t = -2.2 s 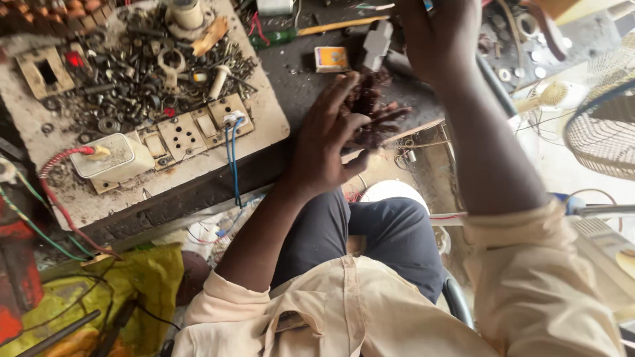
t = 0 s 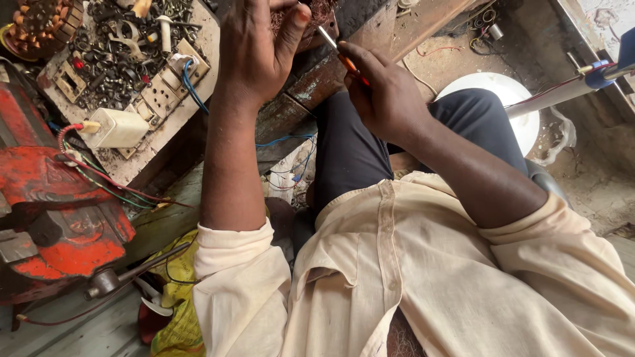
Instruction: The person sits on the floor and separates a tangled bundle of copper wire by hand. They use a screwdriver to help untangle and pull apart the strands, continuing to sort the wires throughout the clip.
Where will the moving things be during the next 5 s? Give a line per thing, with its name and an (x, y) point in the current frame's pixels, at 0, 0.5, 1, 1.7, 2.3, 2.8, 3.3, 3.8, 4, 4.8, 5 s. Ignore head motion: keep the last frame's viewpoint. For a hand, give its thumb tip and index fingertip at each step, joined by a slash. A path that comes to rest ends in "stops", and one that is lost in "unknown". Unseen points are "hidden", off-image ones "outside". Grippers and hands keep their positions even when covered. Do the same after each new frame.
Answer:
red-handled screwdriver: (345, 60) (345, 50) (352, 48) (395, 17) (385, 72) (382, 60) (379, 56) (373, 54) (363, 56) (372, 111) (399, 81)
right hand: (352, 79)/(347, 42) (354, 74)/(350, 38) (358, 71)/(355, 34) (392, 46)/(402, 9) (391, 96)/(388, 64) (392, 87)/(385, 52) (397, 82)/(385, 44) (397, 88)/(380, 44) (375, 87)/(366, 48) (391, 133)/(375, 101) (414, 119)/(402, 78)

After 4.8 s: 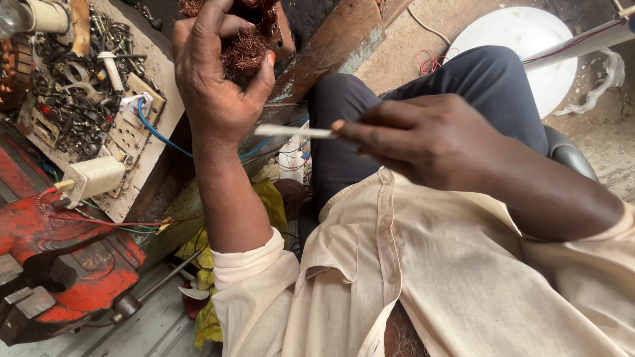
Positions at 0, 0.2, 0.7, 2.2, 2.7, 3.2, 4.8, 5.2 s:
red-handled screwdriver: (335, 134) (367, 86) (336, 76) (311, 62) (310, 60) (312, 60) (310, 53) (307, 59)
left hand: (270, 54)/(231, 3) (284, 54)/outside (270, 46)/outside (275, 46)/outside (266, 47)/(224, 12) (261, 49)/(248, 24) (281, 62)/(263, 51) (271, 39)/(256, 45)
right hand: (363, 152)/(335, 125) (390, 127)/(368, 83) (365, 112)/(342, 75) (333, 93)/(317, 56) (333, 92)/(318, 53) (336, 92)/(321, 53) (335, 84)/(322, 48) (334, 86)/(321, 55)

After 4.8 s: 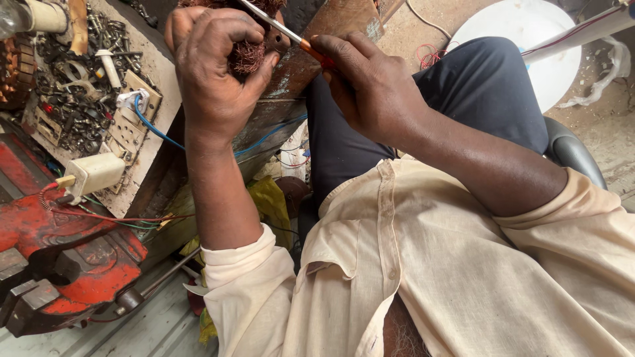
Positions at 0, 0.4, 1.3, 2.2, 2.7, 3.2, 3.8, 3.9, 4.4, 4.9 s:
tangled copper wire bundle on a metal core: (246, 32) (242, 22) (224, 18) (223, 24) (202, 6) (202, 8) (229, 24) (236, 20) (255, 19) (261, 15)
red-handled screwdriver: (305, 45) (304, 49) hidden hidden outside stops
left hand: (276, 54)/(257, 43) (265, 32)/(250, 37) (245, 31)/(220, 34) (260, 42)/(219, 27) (259, 49)/(223, 41) (263, 65)/(241, 57) (281, 75)/(265, 63) (287, 75)/(272, 64) (294, 78)/(281, 63) (302, 75)/(290, 61)

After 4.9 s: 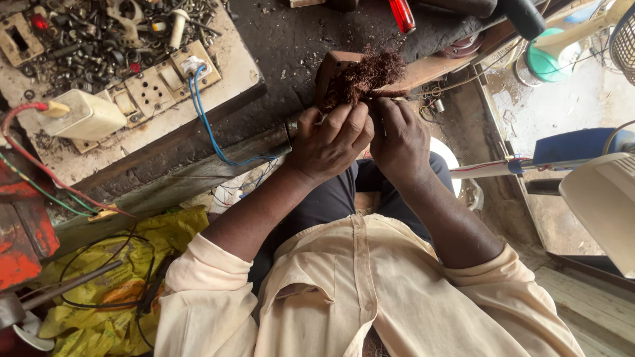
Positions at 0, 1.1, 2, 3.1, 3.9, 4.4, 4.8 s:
tangled copper wire bundle on a metal core: (359, 79) (363, 78) (365, 66) (368, 74) (367, 73) (371, 79) (368, 80)
left hand: (365, 128)/(363, 115) (371, 128)/(373, 117) (368, 118)/(371, 108) (370, 124)/(374, 112) (369, 126)/(372, 119) stops
right hand: (372, 116)/(372, 99) (402, 125)/(389, 132) (381, 105)/(373, 91) (374, 137)/(375, 138) (379, 120)/(370, 96) (372, 128)/(380, 106) (372, 121)/(379, 106)

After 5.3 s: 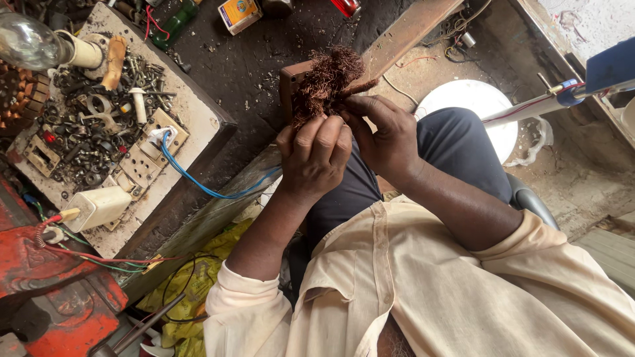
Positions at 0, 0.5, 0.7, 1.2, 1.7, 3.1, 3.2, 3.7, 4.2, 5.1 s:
tangled copper wire bundle on a metal core: (319, 87) (321, 95) (319, 96) (318, 89) (305, 75) (288, 86) (288, 90) (296, 91) (296, 88) (285, 70)
left hand: (346, 133)/(344, 125) (345, 138)/(342, 131) (344, 136)/(342, 132) (345, 131)/(342, 129) (335, 119)/(326, 114) (300, 115)/(287, 75) (300, 114)/(285, 74) (304, 105)/(283, 63) (303, 104)/(283, 69) (305, 111)/(273, 61)
right hand: (345, 113)/(347, 100) (347, 117)/(346, 111) (353, 113)/(352, 120) (367, 99)/(358, 129) (351, 124)/(348, 112) (312, 101)/(299, 59) (308, 99)/(294, 67) (320, 95)/(307, 77) (319, 95)/(308, 89) (302, 90)/(307, 77)

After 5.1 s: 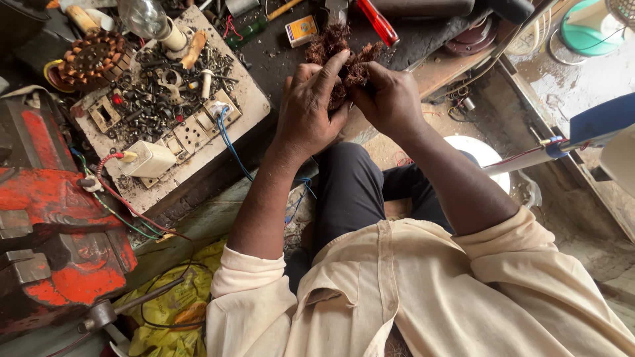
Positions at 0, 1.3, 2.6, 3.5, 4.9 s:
left hand: (349, 103)/(340, 50) (351, 93)/(348, 61) (342, 95)/(340, 61) (345, 96)/(338, 62) (344, 85)/(343, 86)
right hand: (350, 86)/(356, 76) (360, 74)/(357, 73) (357, 97)/(344, 64) (351, 93)/(351, 80) (364, 76)/(356, 80)

